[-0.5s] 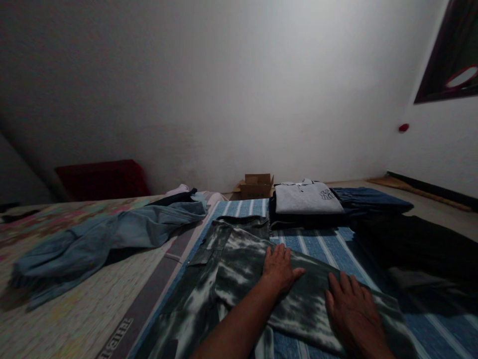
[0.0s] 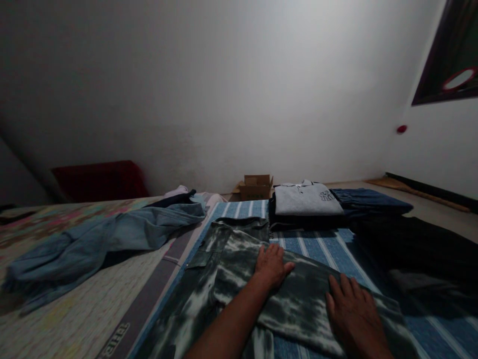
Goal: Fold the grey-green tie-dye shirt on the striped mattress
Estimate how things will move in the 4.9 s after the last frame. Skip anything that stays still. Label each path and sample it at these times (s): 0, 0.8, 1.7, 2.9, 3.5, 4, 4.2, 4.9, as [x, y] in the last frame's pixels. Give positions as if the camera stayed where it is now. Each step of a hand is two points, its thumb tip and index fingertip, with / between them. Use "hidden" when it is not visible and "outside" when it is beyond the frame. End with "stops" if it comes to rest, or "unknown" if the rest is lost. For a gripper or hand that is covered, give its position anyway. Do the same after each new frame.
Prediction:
grey-green tie-dye shirt: [243, 279] [239, 275] [237, 276] [234, 274] [233, 277] [235, 274] [237, 276] [240, 274]
left hand: [294, 263]/[284, 249] [282, 260]/[274, 249] [274, 253]/[267, 246] [276, 251]/[264, 243] [282, 265]/[269, 247] [281, 264]/[268, 245] [289, 271]/[280, 253] [297, 279]/[287, 257]

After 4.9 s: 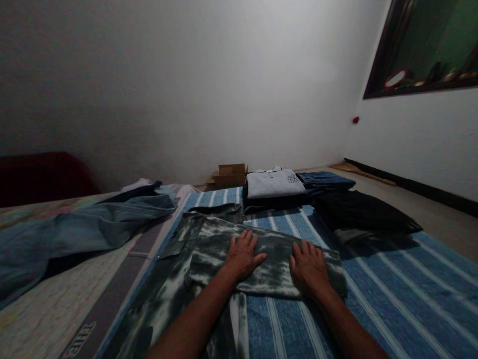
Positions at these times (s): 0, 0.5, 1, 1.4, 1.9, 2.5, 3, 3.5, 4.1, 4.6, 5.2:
left hand: [266, 254]/[258, 238] [265, 254]/[258, 237] [265, 254]/[257, 238] [265, 254]/[257, 237] [266, 254]/[258, 238] [266, 255]/[259, 239] [283, 246]/[271, 233] unknown

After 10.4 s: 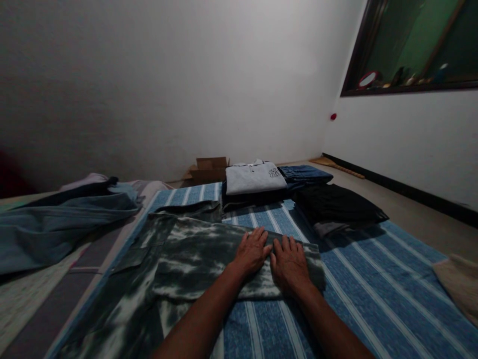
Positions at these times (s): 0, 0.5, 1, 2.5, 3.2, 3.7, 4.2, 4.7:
left hand: [270, 247]/[268, 234] [272, 248]/[272, 235] [272, 248]/[271, 235] [273, 246]/[266, 232] [281, 247]/[282, 237] [283, 250]/[284, 239] stops
right hand: [272, 254]/[275, 240] [272, 254]/[275, 240] [273, 255]/[275, 241] [281, 254]/[285, 248] [283, 251]/[287, 246] [286, 249]/[289, 247] [282, 250]/[278, 249] [282, 248]/[280, 250]

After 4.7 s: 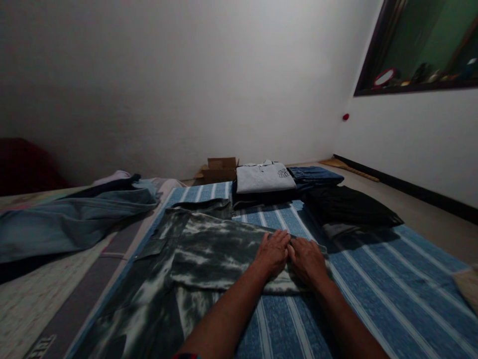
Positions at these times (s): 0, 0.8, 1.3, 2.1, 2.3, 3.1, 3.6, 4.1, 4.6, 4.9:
left hand: [288, 250]/[291, 237] [288, 250]/[292, 237] [288, 250]/[292, 237] [289, 249]/[291, 237] [289, 250]/[291, 237] [289, 252]/[285, 236] [276, 246]/[269, 231] unknown

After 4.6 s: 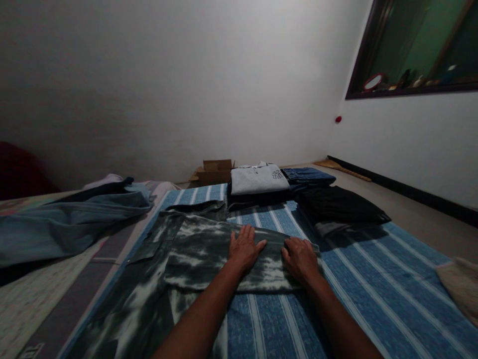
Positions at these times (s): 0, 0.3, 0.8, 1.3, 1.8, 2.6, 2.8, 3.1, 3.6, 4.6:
left hand: [265, 240]/[255, 229] [264, 240]/[254, 229] [280, 253]/[273, 237] unknown

